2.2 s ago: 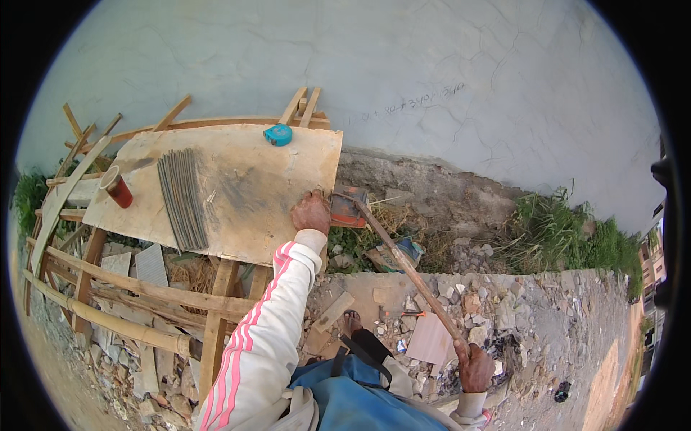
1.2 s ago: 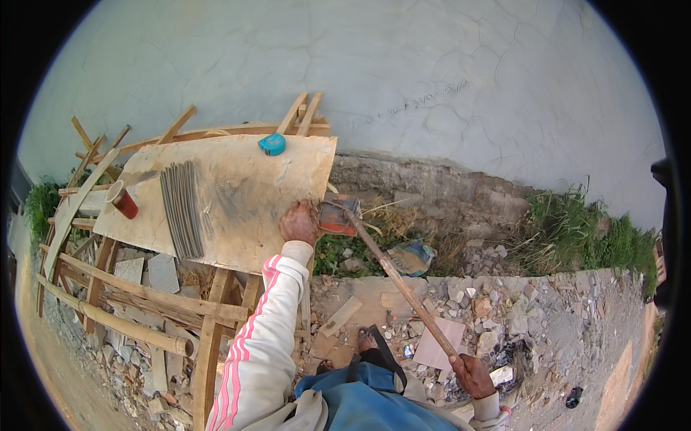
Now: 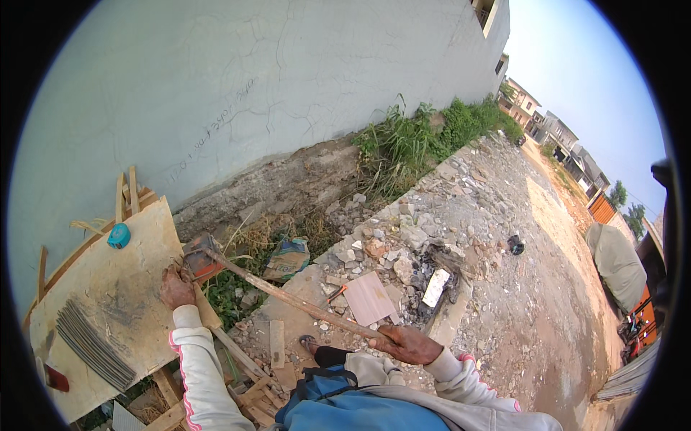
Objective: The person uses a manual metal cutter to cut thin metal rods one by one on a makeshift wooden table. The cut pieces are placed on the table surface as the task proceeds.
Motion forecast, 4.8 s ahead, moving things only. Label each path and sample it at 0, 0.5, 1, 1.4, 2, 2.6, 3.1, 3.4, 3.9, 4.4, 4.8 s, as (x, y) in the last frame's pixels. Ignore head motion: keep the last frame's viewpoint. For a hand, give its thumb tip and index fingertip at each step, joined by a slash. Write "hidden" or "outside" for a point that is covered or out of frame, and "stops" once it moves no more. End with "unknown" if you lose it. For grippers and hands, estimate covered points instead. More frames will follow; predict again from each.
long rusty metal bending lever: (297, 302) (278, 285) (236, 238) (230, 228) (238, 219) (241, 223) (237, 218) (237, 216) (236, 219) (241, 204) (264, 223)
left hand: (183, 271)/(178, 270) (184, 275)/(178, 274) (180, 276)/(183, 276) (180, 262)/(185, 262) (209, 272)/(205, 269) (200, 281)/(195, 276) (193, 285)/(188, 280) (192, 286)/(186, 284) (193, 286)/(186, 283) (193, 282)/(184, 276) (193, 279)/(186, 276)
right hand: (372, 344)/(382, 342) (318, 310)/(331, 304) (280, 266)/(291, 265) (266, 249)/(274, 248) (272, 242)/(274, 246) (268, 240)/(270, 245) (271, 236)/(280, 236) (273, 235)/(279, 235) (271, 236)/(278, 237) (271, 223)/(275, 226) (282, 227)/(287, 230)

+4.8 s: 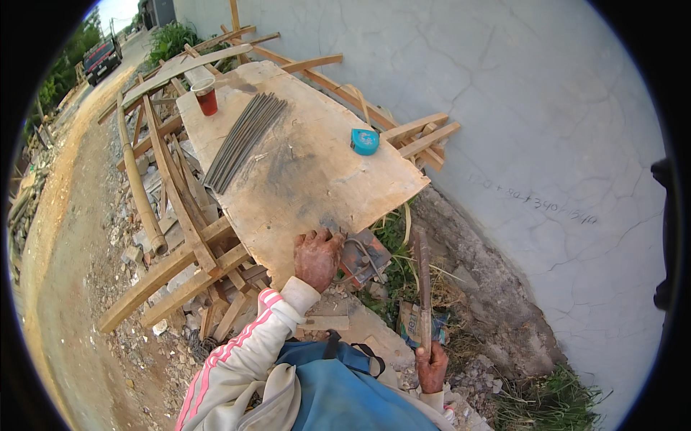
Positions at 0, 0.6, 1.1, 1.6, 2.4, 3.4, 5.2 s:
long rusty metal bending lever: (425, 321) (448, 317) (455, 289) (456, 282) (449, 293) (407, 347) (352, 372)
thin metal rod bent into a loop: (357, 249) (361, 251) (358, 249) (357, 250) (357, 250) (364, 249) (371, 254)
left hand: (339, 247)/(341, 239) (339, 249)/(344, 239) (338, 250)/(342, 240) (337, 251)/(342, 241) (339, 249)/(342, 240) (345, 246)/(348, 239) (353, 249)/(355, 240)
right hand: (419, 347)/(420, 350) (444, 325)/(461, 333) (450, 299)/(471, 296) (449, 290)/(472, 285) (443, 303)/(465, 300) (401, 352)/(413, 371) (323, 429)/outside

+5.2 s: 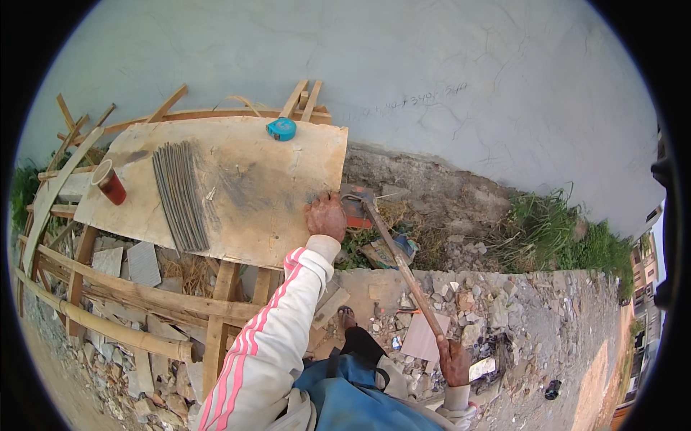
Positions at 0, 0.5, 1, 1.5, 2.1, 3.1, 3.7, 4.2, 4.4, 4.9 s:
long rusty metal bending lever: (413, 284) (417, 275) (407, 290) (415, 271) (447, 201) hidden hidden hidden hidden hidden
thin metal rod bent into a loop: (352, 199) (353, 195) (353, 195) (352, 197) (360, 194) (315, 378) hidden hidden hidden hidden
left hand: (337, 206)/(332, 200) (337, 204)/(332, 196) (337, 200)/(331, 195) (334, 201)/(328, 197) (348, 199)/(343, 195) (312, 382)/(308, 381) (315, 392)/(309, 393) (328, 378)/(324, 379) (325, 365)/(320, 368) (348, 303)/(341, 299)
right hand: (444, 333)/(447, 350) (447, 324)/(452, 343) (429, 340)/(435, 359) (437, 325)/(442, 339) (426, 239)/(428, 237) (394, 286)/(400, 286) (380, 296)/(386, 293) (375, 282)/(380, 280) (378, 271)/(382, 270) (401, 235)/(402, 238)

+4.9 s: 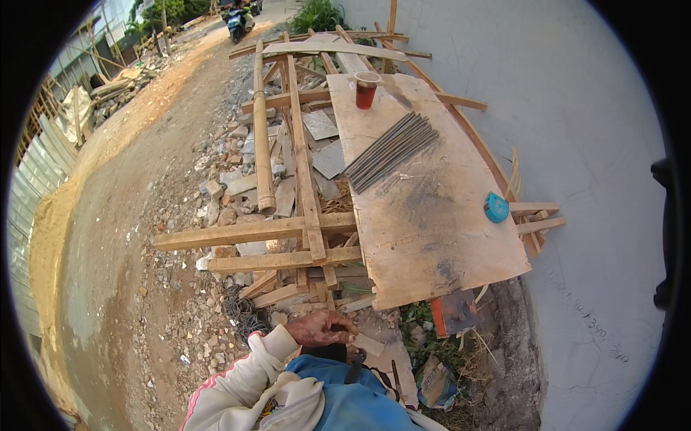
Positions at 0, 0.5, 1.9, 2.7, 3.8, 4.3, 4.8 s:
long rusty metal bending lever: hidden hidden (474, 375) (461, 405) (472, 388) (476, 390) (467, 395)
thin metal rod: hidden (370, 155) (474, 245) (484, 311) (459, 319) stops
left hand: (350, 338)/(354, 332) (346, 168)/(343, 166) (435, 318)/(440, 320) (464, 344)/(471, 343) (449, 298)/(461, 272) (454, 299)/(461, 274) (459, 301)/(463, 274)
right hand: (444, 379)/(442, 382) (467, 386)/(467, 393) (449, 367)/(454, 365) (444, 393)/(444, 388) (452, 390)/(452, 389) (459, 388)/(461, 386) (450, 393)/(453, 393)

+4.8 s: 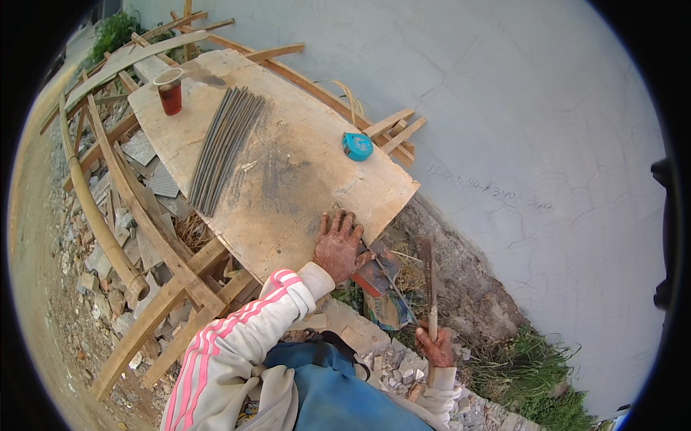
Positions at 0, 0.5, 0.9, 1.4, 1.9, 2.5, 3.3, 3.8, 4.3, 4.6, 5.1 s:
long rusty metal bending lever: (433, 321) (441, 323) (443, 295) (440, 267) (440, 274) (431, 271) (422, 327) (412, 316) (419, 330) (418, 325) (428, 328)
thin metal rod: (380, 266) (383, 273) (382, 276) (382, 274) (382, 276) (378, 272) (378, 269) (385, 282) (374, 288) (381, 272) (384, 276)
left hand: (370, 255)/(358, 227) (365, 253)/(348, 222) (364, 250)/(347, 216) (365, 249)/(346, 215) (365, 250)/(348, 216) (363, 251)/(347, 218) (363, 249)/(350, 222) (361, 336)/(349, 336) (357, 323)/(342, 330) (360, 336)/(349, 343) (367, 344)/(352, 342)
right hand: (418, 329)/(419, 326) (436, 333)/(441, 330) (441, 305)/(445, 300) (442, 275)/(445, 270) (443, 284)/(450, 279) (483, 286)/(490, 287) (455, 382)/(461, 386) (449, 376)/(455, 381) (439, 376)/(447, 377) (451, 382)/(454, 386) (451, 382)/(457, 389)

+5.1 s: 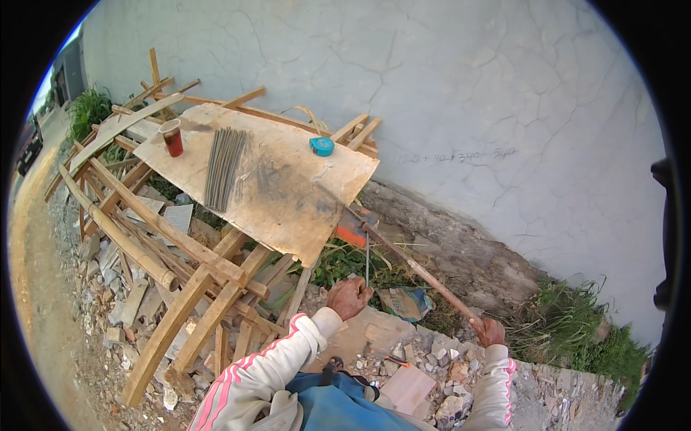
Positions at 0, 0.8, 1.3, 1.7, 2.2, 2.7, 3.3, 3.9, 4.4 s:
long rusty metal bending lever: (430, 279) (417, 297) (417, 295) (414, 298) (394, 317) (376, 319) (374, 321) (373, 321) (409, 262)
left hand: (371, 290)/(358, 295) (347, 288)/(338, 283) (347, 288)/(338, 285) (345, 288)/(338, 283) (324, 273)/(324, 254) (317, 263)/(318, 248) (315, 261)/(317, 247) (311, 260)/(316, 247) (334, 261)/(335, 246)
right hand: (469, 321)/(480, 330) (451, 355)/(462, 367) (453, 355)/(463, 366) (447, 360)/(457, 373) (405, 383)/(414, 402) (378, 394)/(384, 410) (374, 400)/(375, 411) (367, 402)/(372, 413) (397, 374)/(394, 385)

